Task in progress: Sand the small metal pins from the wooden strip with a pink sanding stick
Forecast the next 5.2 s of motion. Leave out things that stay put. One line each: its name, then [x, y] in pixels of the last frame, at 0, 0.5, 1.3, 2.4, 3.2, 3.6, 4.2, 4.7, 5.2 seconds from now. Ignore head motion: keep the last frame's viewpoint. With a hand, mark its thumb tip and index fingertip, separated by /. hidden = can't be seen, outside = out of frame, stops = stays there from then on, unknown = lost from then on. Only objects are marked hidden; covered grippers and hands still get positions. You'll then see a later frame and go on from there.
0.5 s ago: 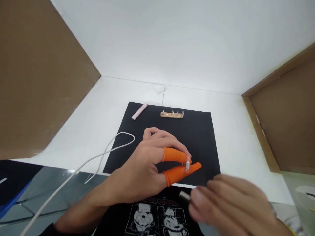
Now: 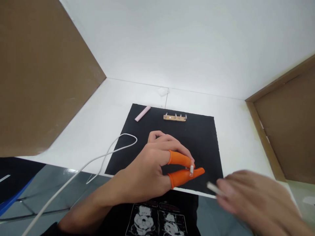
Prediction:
thin flat sanding file: [216, 189] [229, 161] [211, 173] [189, 191] [209, 176] [202, 173] [223, 152] [219, 156] [191, 182]
small metal pin with pale tip: [191, 170] [189, 169] [190, 166] [188, 165] [188, 166] [188, 165] [186, 163] stops
left hand: [190, 171]/[192, 172] [187, 169]/[189, 170] [189, 167]/[190, 168] [188, 164]/[189, 167] [189, 167]/[190, 168] [189, 166]/[191, 168] [189, 165]/[190, 165] stops
right hand: [219, 195]/[213, 196] [222, 169]/[219, 170] [212, 174]/[208, 179] [198, 185]/[198, 187] [210, 168]/[209, 172] [206, 168]/[205, 170] [221, 155]/[221, 157] [216, 159]/[216, 159] [201, 179]/[200, 180]

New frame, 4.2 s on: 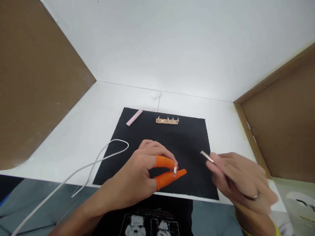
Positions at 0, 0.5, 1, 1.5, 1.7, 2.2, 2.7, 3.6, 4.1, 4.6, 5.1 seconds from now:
thin flat sanding file: [210, 159] [206, 163] [179, 192] [184, 186] [199, 170] [176, 190] [178, 192] [187, 180] [197, 165] [194, 174] [182, 188]
right hand: [208, 161]/[208, 165] [204, 165]/[202, 167] [188, 188]/[187, 189] [189, 184]/[186, 185] [198, 169]/[194, 173] [181, 186]/[180, 185] [185, 190]/[183, 190] [192, 183]/[190, 183] [198, 170]/[196, 170] [196, 176]/[194, 177] [190, 184]/[188, 182]

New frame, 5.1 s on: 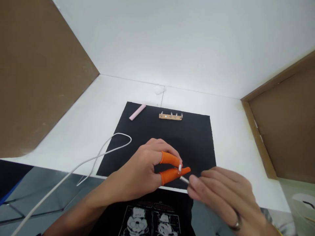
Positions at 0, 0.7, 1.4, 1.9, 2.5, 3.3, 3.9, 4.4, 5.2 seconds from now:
thin flat sanding file: [187, 181] [198, 177] [207, 163] [191, 182] [198, 165] [190, 135] [187, 136] [184, 137] [185, 137]
small metal pin with pale tip: [180, 168] [180, 167] [182, 169] [181, 166] [181, 163] [167, 114] stops
left hand: [181, 170]/[182, 171] [181, 168]/[183, 168] [183, 169]/[186, 171] [182, 167]/[184, 167] [181, 164]/[183, 164] [165, 116]/[166, 117] [166, 114]/[166, 116] [167, 115]/[167, 116] [171, 118]/[171, 114]
right hand: [195, 178]/[193, 176] [200, 174]/[196, 175] [205, 166]/[205, 162] [194, 176]/[189, 176] [198, 166]/[195, 163] [192, 137]/[189, 134] [190, 138]/[186, 132] [188, 139]/[184, 134] [187, 139]/[185, 136]

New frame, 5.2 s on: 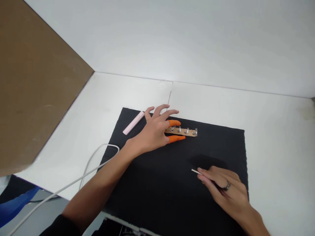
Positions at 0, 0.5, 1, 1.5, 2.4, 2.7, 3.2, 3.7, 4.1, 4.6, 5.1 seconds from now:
thin flat sanding file: [199, 172] [198, 173] [199, 173] [198, 173] [198, 173] [198, 173] [199, 172] [202, 168] [202, 161] [217, 156] outside
small metal pin with pale tip: [180, 130] [180, 130] [180, 132] [181, 132] [182, 132] [183, 132] [178, 140] [171, 161] [171, 157] [170, 160] outside
left hand: [179, 136]/[179, 128] [181, 134]/[180, 131] [181, 133]/[179, 133] [181, 133]/[180, 133] [181, 133]/[179, 135] [180, 132]/[181, 135] [179, 141]/[178, 140] [170, 165]/[167, 154] [169, 162]/[170, 158] [172, 160]/[170, 147] outside
right hand: [203, 174]/[199, 173] [202, 174]/[198, 173] [201, 174]/[197, 173] [200, 174]/[198, 174] [200, 174]/[197, 174] [200, 174]/[197, 174] [201, 174]/[197, 173] [202, 172]/[200, 166] [202, 165]/[202, 156] [213, 158]/[211, 149] unknown

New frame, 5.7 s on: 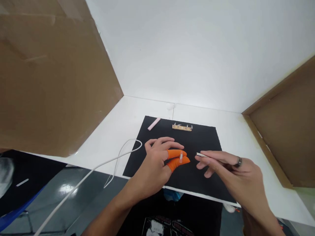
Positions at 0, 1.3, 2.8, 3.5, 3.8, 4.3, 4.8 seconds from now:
thin flat sanding file: [204, 155] [201, 157] hidden [191, 182] [206, 159] [193, 176] [206, 158]
small metal pin with pale tip: [181, 157] [187, 151] [191, 155] [189, 153] [191, 155] [192, 155] [194, 157]
left hand: [179, 159]/[186, 160] [188, 154]/[191, 156] [192, 158]/[195, 158] [192, 155]/[194, 155] [193, 156]/[194, 157] [195, 157]/[196, 158] [195, 158]/[197, 159]

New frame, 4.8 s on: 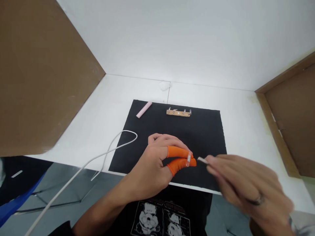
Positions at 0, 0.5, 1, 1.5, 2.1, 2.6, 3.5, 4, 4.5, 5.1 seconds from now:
thin flat sanding file: [205, 161] [219, 156] [204, 167] [194, 182] [227, 150] [209, 168] [202, 171] [200, 180] [210, 165] [205, 175]
right hand: [212, 163]/[210, 165] [219, 168]/[217, 169] [212, 167]/[209, 169] [212, 174]/[204, 176] [224, 155]/[221, 157] [219, 168]/[215, 168] [213, 171]/[209, 168] [212, 176]/[203, 177] [219, 172]/[211, 171] [210, 183]/[204, 184]

